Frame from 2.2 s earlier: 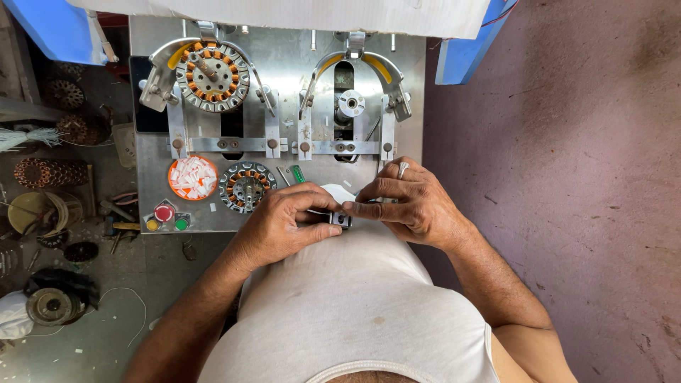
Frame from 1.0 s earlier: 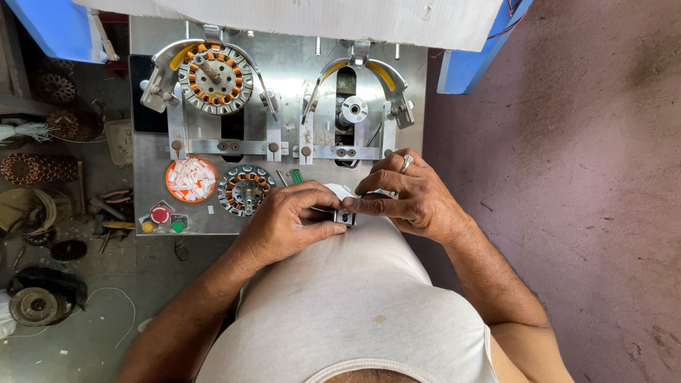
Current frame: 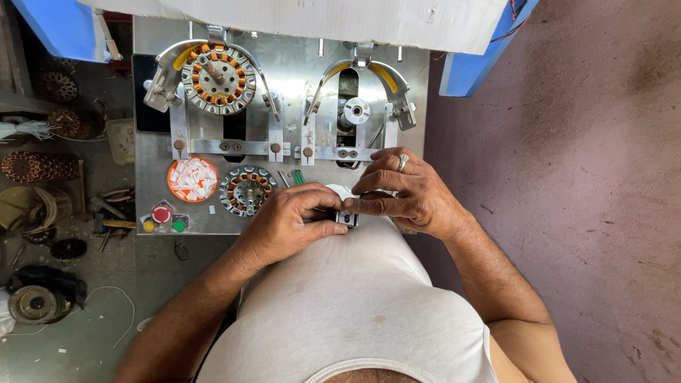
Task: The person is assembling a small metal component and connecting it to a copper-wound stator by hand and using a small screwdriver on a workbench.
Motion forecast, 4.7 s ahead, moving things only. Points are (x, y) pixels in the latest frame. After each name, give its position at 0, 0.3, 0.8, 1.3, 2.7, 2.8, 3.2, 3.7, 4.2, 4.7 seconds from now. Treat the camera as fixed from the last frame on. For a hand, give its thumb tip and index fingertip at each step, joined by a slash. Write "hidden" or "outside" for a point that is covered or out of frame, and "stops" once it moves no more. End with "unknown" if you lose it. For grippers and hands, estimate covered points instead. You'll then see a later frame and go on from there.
small steel block: (345, 218) (345, 220) (342, 219) (339, 216) (344, 215) (342, 211) (307, 215) (295, 217) (292, 216) (293, 205)
slotted metal plate: hidden hidden hidden hidden (361, 205) (381, 206) hidden hidden hidden hidden
left hand: (344, 231)/(341, 207) (344, 234)/(342, 208) (345, 236)/(341, 210) (343, 231)/(341, 207) (347, 231)/(344, 190) (344, 229)/(340, 193) (290, 222)/(299, 195) (275, 215)/(292, 193) (260, 209)/(297, 188) (274, 204)/(301, 177)
right hand: (360, 203)/(344, 206) (369, 200)/(344, 207) (372, 208)/(342, 209) (367, 215)/(352, 202) (372, 213)/(372, 205) (384, 201)/(386, 196) (394, 171)/(396, 165) (390, 173)/(393, 168) (388, 176)/(392, 171) (387, 179)/(394, 174)

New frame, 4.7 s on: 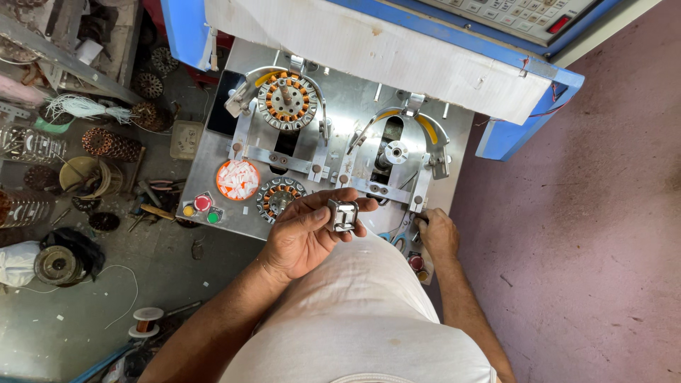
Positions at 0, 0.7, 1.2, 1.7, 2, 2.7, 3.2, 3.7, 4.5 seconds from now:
small steel block: (342, 215) (354, 202) (364, 208) (359, 222) (353, 206) (352, 195) (357, 191) (378, 174) (367, 202)
slotted metal plate: hidden hidden hidden hidden hidden hidden hidden (382, 174) (372, 202)
left hand: (326, 210)/(354, 193) (344, 199)/(349, 187) (357, 212)/(354, 190) (362, 235)/(370, 201) (349, 211)/(360, 193) (357, 205)/(364, 187) (361, 197)/(367, 176) (380, 188)/(384, 158) (373, 215)/(375, 191)
right hand: (416, 221)/(422, 217) (438, 218)/(439, 210) (370, 228)/(382, 205) (373, 239)/(378, 217) (379, 220)/(374, 201) (373, 198)/(375, 195) (372, 192)/(373, 186) (395, 187)/(397, 175) (382, 215)/(382, 210)

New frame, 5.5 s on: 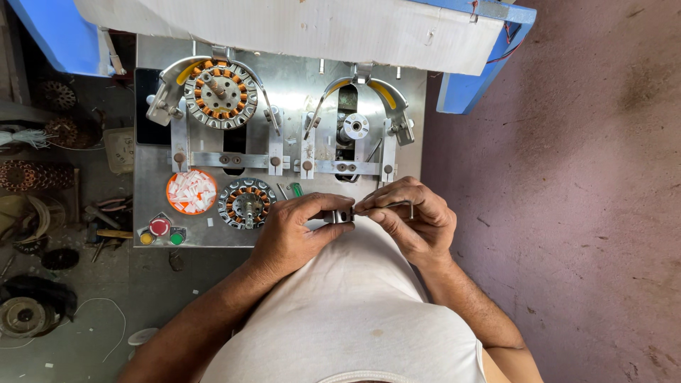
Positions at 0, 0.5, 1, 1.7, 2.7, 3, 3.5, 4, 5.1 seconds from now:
small steel block: (339, 216) (340, 217) (341, 216) (347, 215) (357, 228) (356, 221) (355, 219) (352, 217) (347, 218)
L-shaped hex key: (402, 205) (380, 224) (368, 209) (381, 200) (374, 194) (383, 187) (428, 167) (412, 172) (366, 247)
slotted metal plate: (344, 216) (344, 215) (345, 214) (351, 212) (359, 227) (377, 218) (411, 177) (399, 185) hidden
left hand: (348, 229)/(346, 207) (355, 227)/(351, 205) (357, 227)/(352, 203) (359, 230)/(355, 204) (365, 245)/(367, 213) (363, 241)/(361, 188) (361, 236)/(363, 194) (358, 232)/(359, 188) (351, 234)/(356, 187)
right hand: (376, 214)/(382, 203) (360, 227)/(362, 213) (358, 223)/(361, 203) (376, 212)/(376, 180) (370, 207)/(368, 212) (388, 197)/(392, 205) (418, 170)/(418, 174) (406, 175)/(409, 173) (356, 243)/(347, 219)

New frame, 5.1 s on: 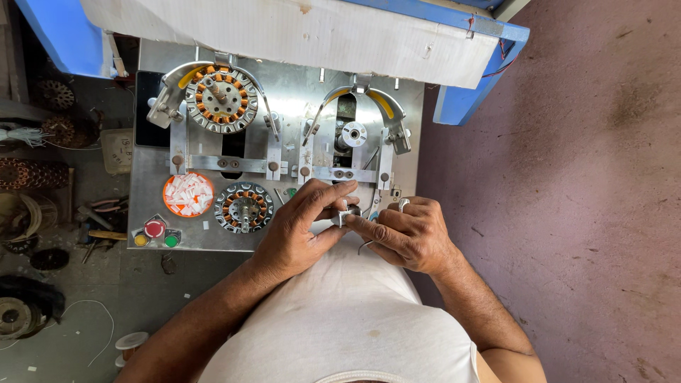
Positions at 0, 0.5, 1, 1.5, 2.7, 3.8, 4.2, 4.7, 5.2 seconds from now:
small steel block: (347, 216) (344, 216) (330, 198) (299, 168) (294, 158) (328, 165) (323, 174) (326, 178) (328, 178)
L-shaped hex key: (365, 245) (400, 235) outside hidden hidden (387, 170) (362, 202) (349, 207) (374, 181)
slotted metal plate: hidden hidden hidden hidden hidden (349, 135) (334, 171) (332, 177) (333, 176)
left hand: (351, 232)/(357, 185) (349, 231)/(352, 183) (334, 213)/(330, 161) (305, 179)/(296, 138) (294, 148)/(295, 115) (332, 183)/(324, 126) (336, 190)/(326, 136) (336, 192)/(329, 155) (332, 191)/(325, 167)
right hand: (355, 241)/(348, 217) (384, 221)/(389, 205) outside outside outside (361, 148)/(376, 118) (349, 181)/(361, 137) (342, 189)/(355, 173) (358, 181)/(369, 145)

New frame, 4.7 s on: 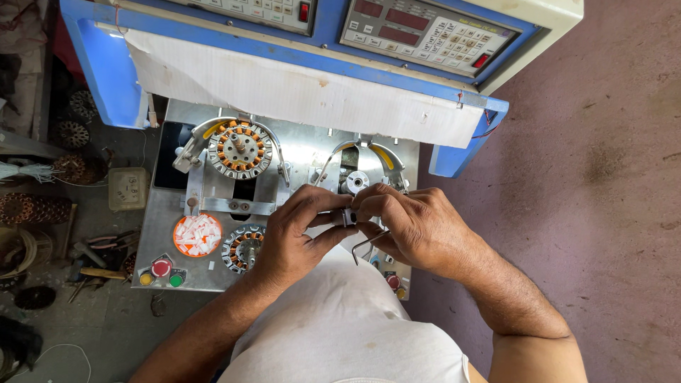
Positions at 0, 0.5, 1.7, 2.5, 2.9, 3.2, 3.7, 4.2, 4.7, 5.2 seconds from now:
small steel block: (345, 218) (346, 218) (331, 176) (330, 175) (326, 180) (327, 172) (341, 177) (340, 211) (345, 230) (350, 235)
L-shaped hex key: (367, 243) (387, 221) hidden hidden outside outside (440, 98) (366, 204) (372, 181) (440, 231)
slotted metal plate: (351, 217) (350, 217) hidden hidden hidden (330, 171) (345, 176) (345, 211) (351, 230) (354, 234)
left hand: (353, 230)/(348, 199) (349, 229)/(344, 208) (324, 180)/(323, 169) (322, 178)/(322, 167) (321, 181)/(320, 169) (327, 179)/(324, 164) (340, 193)/(335, 169) (350, 222)/(343, 201) (353, 241)/(350, 220) (352, 246)/(349, 224)
right hand: (360, 227)/(374, 215) (374, 221)/(383, 192) outside outside outside outside (390, 137)/(386, 123) (364, 218)/(366, 204) (362, 225)/(367, 199) (423, 219)/(419, 213)

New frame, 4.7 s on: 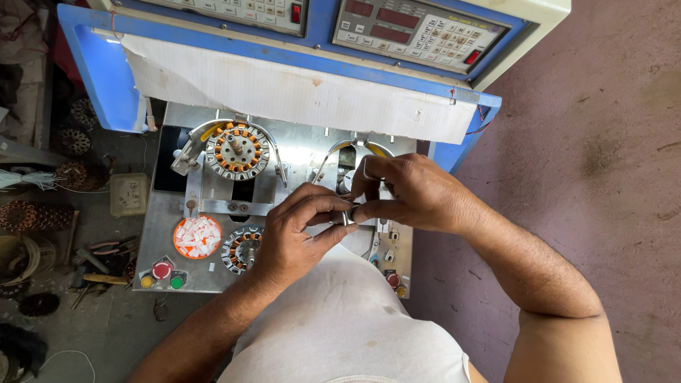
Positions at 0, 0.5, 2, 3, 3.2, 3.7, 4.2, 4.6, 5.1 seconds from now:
small steel block: (343, 217) (347, 221) (348, 224) (344, 231) (346, 231) (345, 233) (344, 237) (341, 235) (346, 261)
L-shaped hex key: (367, 170) (432, 212) (381, 214) (383, 221) (387, 213) (378, 226) (369, 224) (400, 248) (387, 269)
slotted metal plate: (348, 217) (351, 220) (354, 222) (351, 229) (350, 231) (348, 233) (345, 234) (343, 235) (349, 261)
left hand: (351, 228)/(347, 207) (350, 232)/(346, 211) (351, 237)/(349, 215) (352, 241)/(349, 221) (353, 242)/(348, 222) (352, 244)/(348, 224) (351, 248)/(346, 227) (341, 253)/(337, 234) (342, 278)/(342, 254)
right hand: (358, 212)/(363, 188) (415, 202)/(411, 196) (378, 222)/(387, 215) (363, 234)/(377, 222) (365, 236)/(371, 224) (366, 238)/(371, 229) (357, 236)/(366, 228) (369, 249)/(362, 233) (356, 274)/(356, 256)

